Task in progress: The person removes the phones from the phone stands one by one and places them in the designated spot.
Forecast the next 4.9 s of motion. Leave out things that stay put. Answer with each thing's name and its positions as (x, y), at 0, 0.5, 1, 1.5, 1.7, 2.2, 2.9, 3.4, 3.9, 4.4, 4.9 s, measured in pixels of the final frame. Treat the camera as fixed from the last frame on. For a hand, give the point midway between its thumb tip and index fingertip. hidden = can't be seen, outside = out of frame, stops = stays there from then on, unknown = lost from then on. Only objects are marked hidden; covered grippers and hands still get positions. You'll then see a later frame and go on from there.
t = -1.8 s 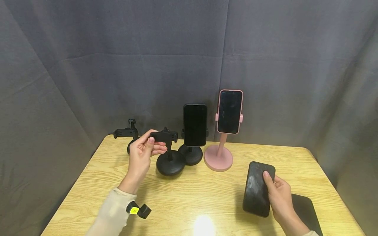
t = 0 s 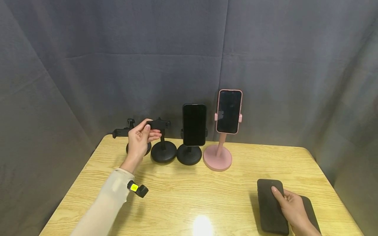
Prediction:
black smartphone: (273, 206) (274, 207) (274, 209) (278, 212) (280, 213) (281, 213) (280, 214) (281, 216) stops
left hand: (155, 121) (154, 121) (155, 123) (155, 124) (155, 124) (155, 124) (154, 124) (155, 124) (154, 124) (150, 127) (149, 136)
right hand: (268, 184) (269, 184) (270, 186) (274, 187) (275, 188) (274, 187) (267, 190) (267, 192) (269, 194) (268, 193) (266, 190)

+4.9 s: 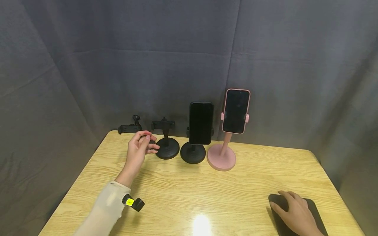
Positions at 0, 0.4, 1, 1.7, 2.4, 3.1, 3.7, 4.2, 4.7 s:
left hand: (154, 134) (158, 141) (170, 149) (177, 150) (180, 147) (183, 144) (184, 135) (186, 130) (189, 129)
right hand: (270, 192) (261, 190) (242, 183) (230, 171) (224, 165) (218, 160) (213, 143) (211, 134) (211, 130)

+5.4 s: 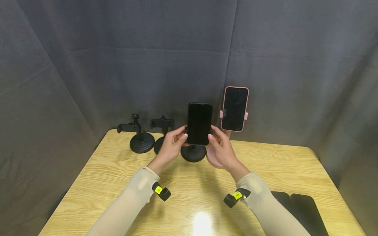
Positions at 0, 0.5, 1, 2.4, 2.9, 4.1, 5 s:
black phone stand with ridged round base: (194, 147) (193, 151) (194, 157) (202, 180) (203, 184) (204, 189) (204, 190)
black smartphone in dark case: (199, 124) (199, 125) (200, 128) (210, 148) (212, 155) (214, 163) (214, 163)
left hand: (188, 129) (187, 130) (188, 133) (198, 153) (200, 159) (202, 166) (202, 167)
right hand: (209, 130) (209, 131) (211, 134) (219, 152) (220, 159) (222, 166) (212, 142)

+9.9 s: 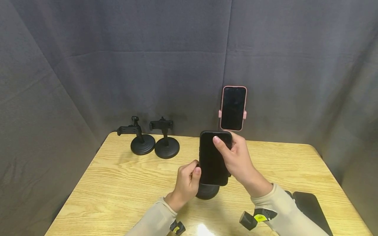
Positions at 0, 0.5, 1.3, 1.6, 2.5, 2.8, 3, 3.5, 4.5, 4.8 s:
black phone stand with ridged round base: (207, 187) (207, 186) (207, 183) (207, 180) stops
black smartphone in dark case: (215, 158) (215, 156) (216, 153) (231, 130) (239, 135) (241, 136) (242, 137) (246, 139) (251, 155) (252, 166)
right hand: (211, 138) (212, 136) (214, 133) (233, 112) (243, 112) (244, 115) (245, 116) (249, 119) (252, 134) (254, 145)

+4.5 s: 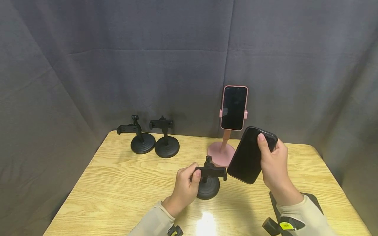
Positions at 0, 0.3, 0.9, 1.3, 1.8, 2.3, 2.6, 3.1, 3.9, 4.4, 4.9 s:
black smartphone in dark case: (252, 155) (253, 166) (256, 175) (255, 179) (254, 180) (254, 182) (255, 183) (254, 183) (253, 184) (255, 184) (256, 185)
left hand: (200, 170) (199, 169) (200, 169) (200, 169) (201, 165) (202, 165) (202, 163) (204, 165) (205, 167) (202, 162) (199, 158)
right hand: (253, 134) (254, 145) (257, 155) (255, 158) (254, 160) (255, 161) stops

